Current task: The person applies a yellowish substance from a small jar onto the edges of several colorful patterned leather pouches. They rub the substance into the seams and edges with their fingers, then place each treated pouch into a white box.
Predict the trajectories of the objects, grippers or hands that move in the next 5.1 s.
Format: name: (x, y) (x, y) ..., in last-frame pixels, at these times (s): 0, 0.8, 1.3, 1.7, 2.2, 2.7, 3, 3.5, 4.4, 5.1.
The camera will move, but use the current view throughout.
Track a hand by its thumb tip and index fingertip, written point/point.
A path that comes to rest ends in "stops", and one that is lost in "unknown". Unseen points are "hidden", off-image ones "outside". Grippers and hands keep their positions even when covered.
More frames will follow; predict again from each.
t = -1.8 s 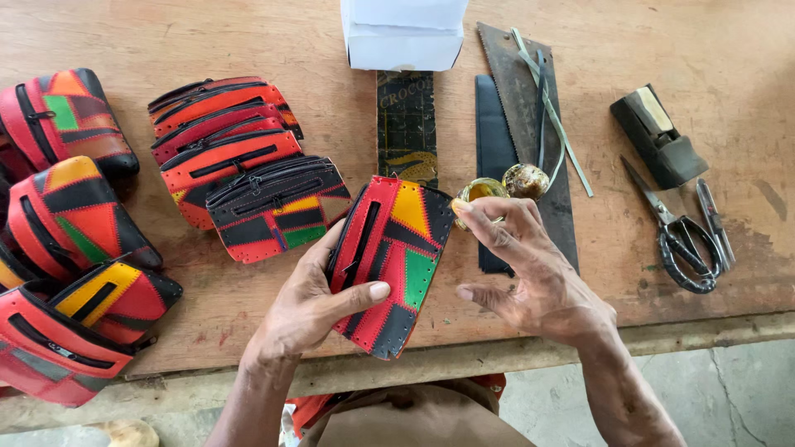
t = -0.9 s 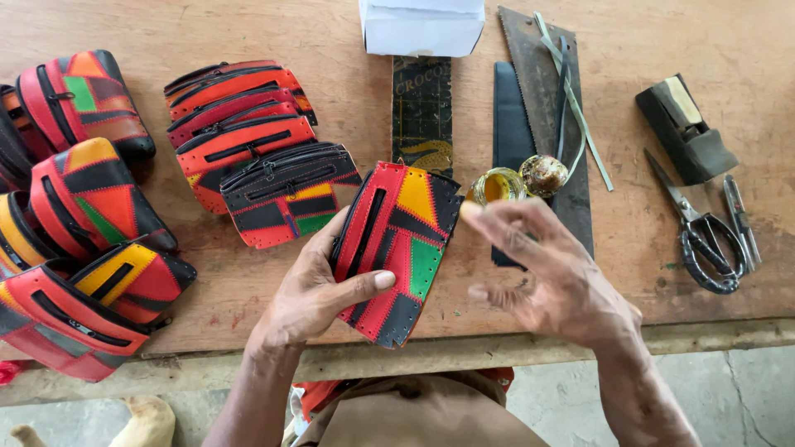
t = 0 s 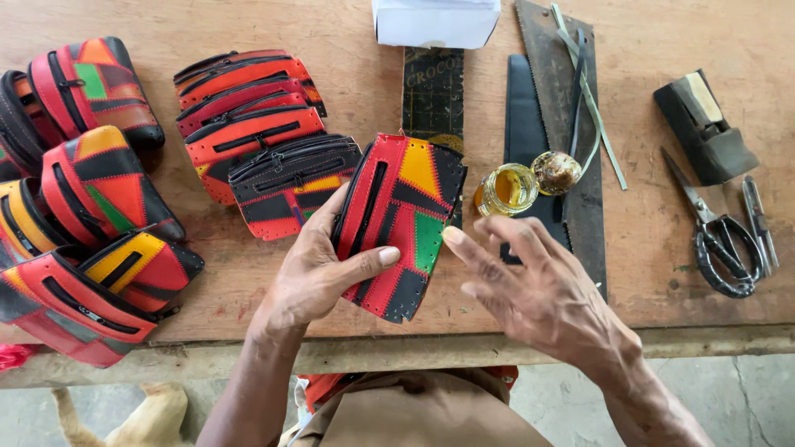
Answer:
red patchwork leather pouch: (399, 226) (392, 211) (386, 203) (372, 203) (339, 212) (349, 259) (382, 294) (384, 305) (381, 291) (376, 270)
left hand: (400, 252)/(386, 177) (395, 237)/(380, 170) (391, 226)/(373, 162) (350, 211)/(348, 169) (338, 239)/(332, 203) (361, 250)/(353, 217) (376, 324)/(372, 289) (384, 336)/(375, 302) (388, 323)/(371, 293) (382, 301)/(370, 267)
right hand: (474, 295)/(459, 242) (471, 324)/(425, 291) (475, 315)/(420, 287) (522, 261)/(528, 212) (525, 233)/(523, 179) (589, 267)/(634, 214) (491, 339)/(492, 227) (483, 334)/(473, 226) (476, 380)/(446, 299) (446, 331)/(439, 252)

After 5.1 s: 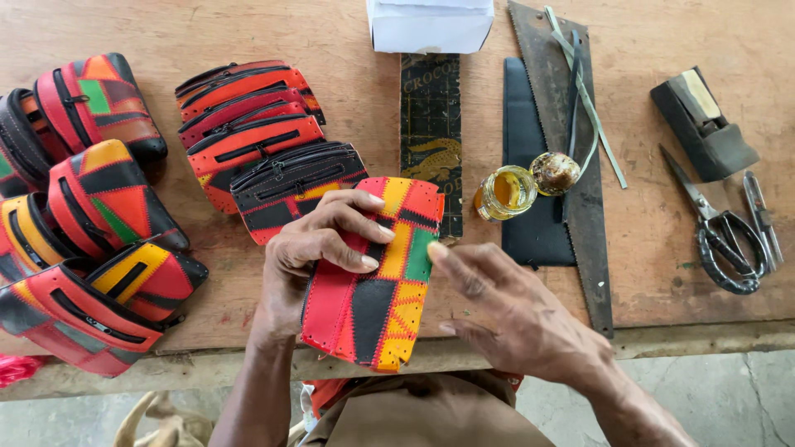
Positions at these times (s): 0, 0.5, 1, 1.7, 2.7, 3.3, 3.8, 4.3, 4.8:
red patchwork leather pouch: (374, 273) (369, 251) (374, 246) (367, 233) (396, 226) (397, 222) (394, 219) (397, 212) (398, 210)
left hand: (380, 304)/(368, 271) (378, 287)/(363, 251) (380, 284)/(370, 245) (376, 263)/(360, 234) (397, 253)/(398, 219) (411, 256)/(412, 215) (407, 249)/(409, 211) (406, 238)/(407, 202) (411, 237)/(409, 200)
right hand: (445, 334)/(436, 255) (448, 327)/(425, 292) (444, 319)/(432, 272) (447, 344)/(415, 323) (532, 247)/(549, 214) (469, 325)/(491, 225) (462, 301)/(468, 239) (478, 269)/(451, 239) (478, 278)/(445, 258)

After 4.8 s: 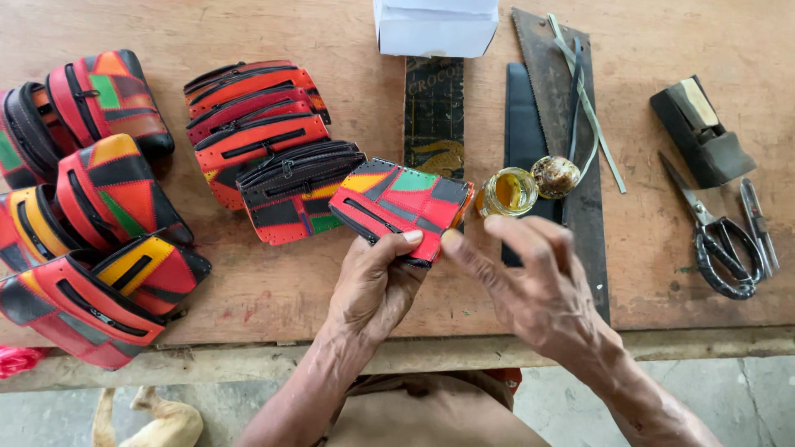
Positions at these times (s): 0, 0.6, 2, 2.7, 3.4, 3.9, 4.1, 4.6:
red patchwork leather pouch: (401, 210) (405, 213) (374, 197) (369, 195) (367, 189) (378, 188) (374, 224) (329, 259)
left hand: (413, 236)/(412, 201) (413, 243)/(416, 211) (413, 243)/(398, 215) (409, 236)/(396, 210) (409, 232)/(399, 212) (388, 231)/(385, 208) (370, 236)/(389, 210) (348, 202)/(350, 227)
right hand: (480, 277)/(448, 256) (481, 274)/(451, 255) (504, 257)/(467, 235) (494, 268)/(454, 252) (490, 281)/(445, 258) (532, 252)/(536, 204) (512, 244)/(517, 199) (547, 242)/(580, 193)

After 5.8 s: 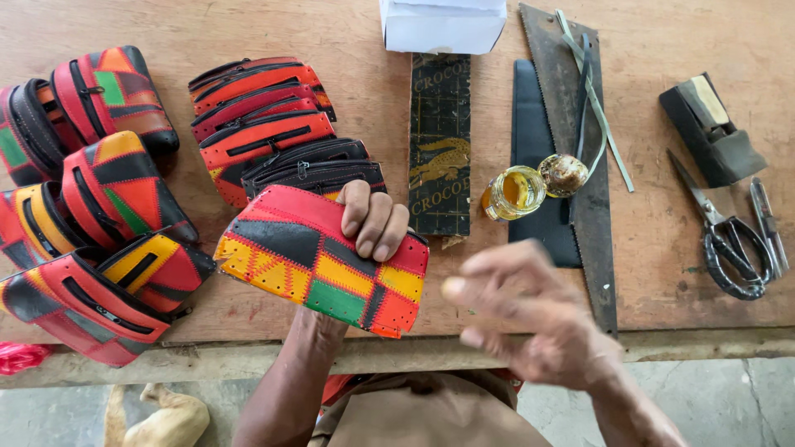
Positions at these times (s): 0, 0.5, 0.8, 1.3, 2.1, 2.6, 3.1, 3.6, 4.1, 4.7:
red patchwork leather pouch: (323, 261) (327, 259) (326, 256) (317, 258) (309, 250) (296, 248) (428, 50) (457, 31) (462, 27) (462, 24)
left hand: (346, 212)/(345, 232) (357, 202)/(351, 229) (350, 204)/(348, 225) (341, 192)/(338, 224) (326, 198)/(329, 218) (309, 185)/(316, 209) (404, 27)/(399, 6) (460, 7)/outside (465, 4)/outside (378, 138)/(382, 128)
right hand: (463, 336)/(450, 289) (522, 238)/(540, 204) (466, 331)/(468, 235) (442, 362)/(425, 280) (432, 324)/(414, 289) (442, 343)/(401, 320) (453, 323)/(432, 293) (460, 303)/(440, 269) (451, 293)/(433, 257) (452, 307)/(439, 277)

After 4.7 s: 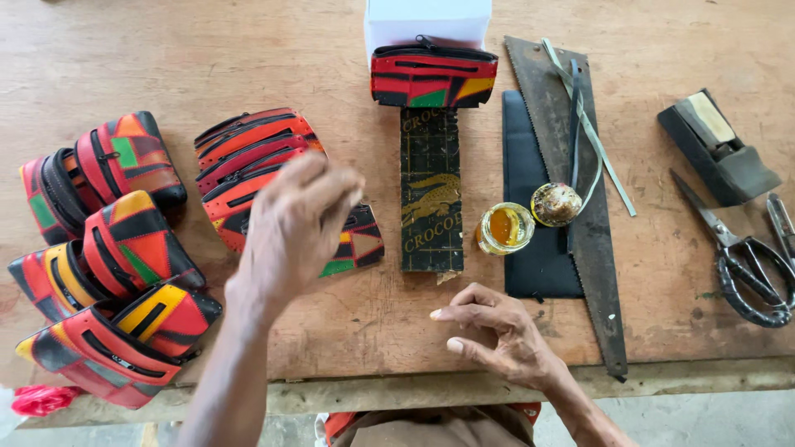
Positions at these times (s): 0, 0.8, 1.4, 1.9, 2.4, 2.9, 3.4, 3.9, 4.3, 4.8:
patchwork leather pouch with black top: (345, 241) (328, 265) (286, 297) (363, 285) (417, 285) (419, 288) (418, 288) (415, 285) (408, 280) (405, 275)
left hand: (355, 194)/(357, 185) (354, 274)/(344, 248) (248, 316)/(290, 231) (382, 291)/(372, 235) (407, 293)/(421, 236) (420, 288)/(422, 235) (417, 290)/(421, 235) (414, 283)/(414, 234) (404, 285)/(409, 229) (393, 284)/(405, 227)
right hand: (444, 347)/(431, 317) (451, 352)/(439, 323) (501, 279)/(501, 235) (544, 270)/(560, 229) (460, 360)/(459, 262) (455, 339)/(448, 265) (457, 313)/(449, 258) (441, 332)/(431, 277) (522, 279)/(525, 230) (535, 293)/(540, 255)

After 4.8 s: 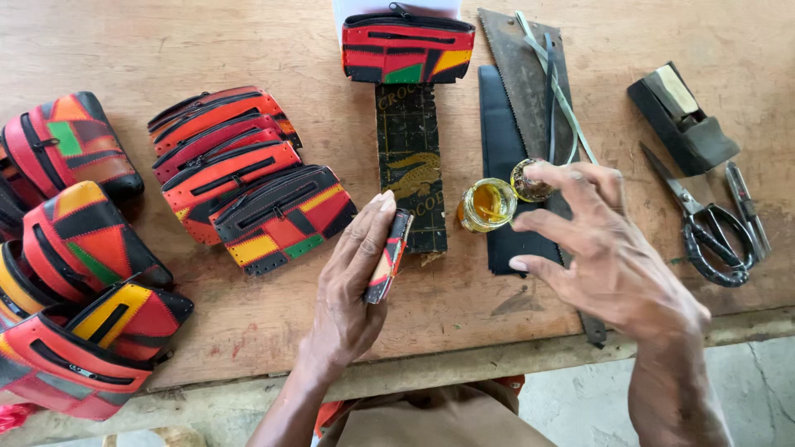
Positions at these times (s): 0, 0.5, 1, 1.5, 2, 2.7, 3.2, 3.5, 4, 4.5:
patchwork leather pouch with black top: (388, 256) (393, 247) (385, 243) (383, 241) (383, 250) (345, 247) (344, 246) (342, 246) (339, 244) (332, 238)
left hand: (377, 265)/(389, 205) (368, 273)/(388, 200) (371, 251)/(377, 192) (370, 249)/(373, 191) (384, 262)/(376, 196) (371, 262)/(390, 208) (373, 264)/(391, 208) (372, 264)/(392, 208) (370, 260)/(387, 203) (360, 253)/(378, 195)
right hand: (520, 267)/(524, 229) (425, 339)/(406, 263) (425, 297)/(404, 256) (428, 287)/(403, 254) (426, 286)/(406, 241) (450, 265)/(428, 231) (450, 276)/(428, 256) (443, 288)/(417, 265) (467, 282)/(421, 263) (450, 276)/(417, 250)

